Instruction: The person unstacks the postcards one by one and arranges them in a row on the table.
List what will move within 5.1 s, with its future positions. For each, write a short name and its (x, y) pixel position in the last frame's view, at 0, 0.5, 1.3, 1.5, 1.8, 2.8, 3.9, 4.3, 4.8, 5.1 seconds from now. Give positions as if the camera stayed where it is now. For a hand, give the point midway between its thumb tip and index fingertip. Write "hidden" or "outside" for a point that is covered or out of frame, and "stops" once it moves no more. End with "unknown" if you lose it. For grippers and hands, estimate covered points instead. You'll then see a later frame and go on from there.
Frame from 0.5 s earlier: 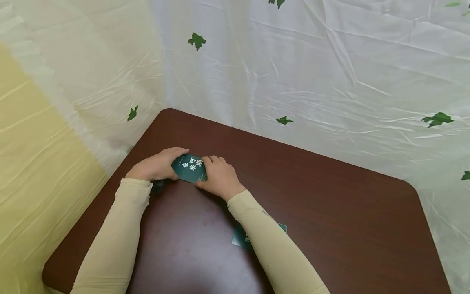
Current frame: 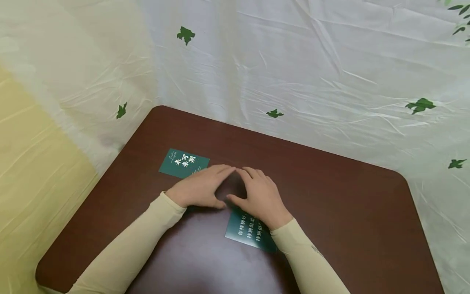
green postcard with three text lines: (252, 229) (256, 229) (254, 228) (255, 226) (254, 221) (229, 178) (226, 177) (231, 176) stops
left hand: (236, 185) (251, 221) (251, 221) (252, 218) (250, 214) (229, 172) (228, 171) (235, 176) (250, 213) (248, 217)
right hand: (240, 182) (269, 226) (266, 229) (267, 226) (264, 221) (242, 178) (241, 178) (256, 189) (270, 219) (271, 226)

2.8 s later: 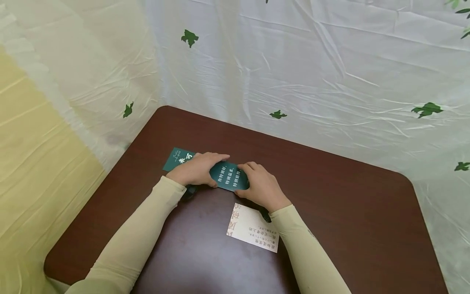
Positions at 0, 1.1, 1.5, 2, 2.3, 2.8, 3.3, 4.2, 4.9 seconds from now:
white postcard with red print: (253, 227) (253, 227) (253, 227) (253, 227) (260, 229) (260, 227) (260, 231) (272, 207) (279, 192)
left hand: (232, 171) (230, 170) (237, 176) (251, 212) (249, 215) (250, 218) (251, 216) (265, 196) (271, 184)
right hand: (244, 178) (244, 177) (257, 188) (271, 218) (271, 225) (272, 227) (272, 227) (285, 205) (290, 193)

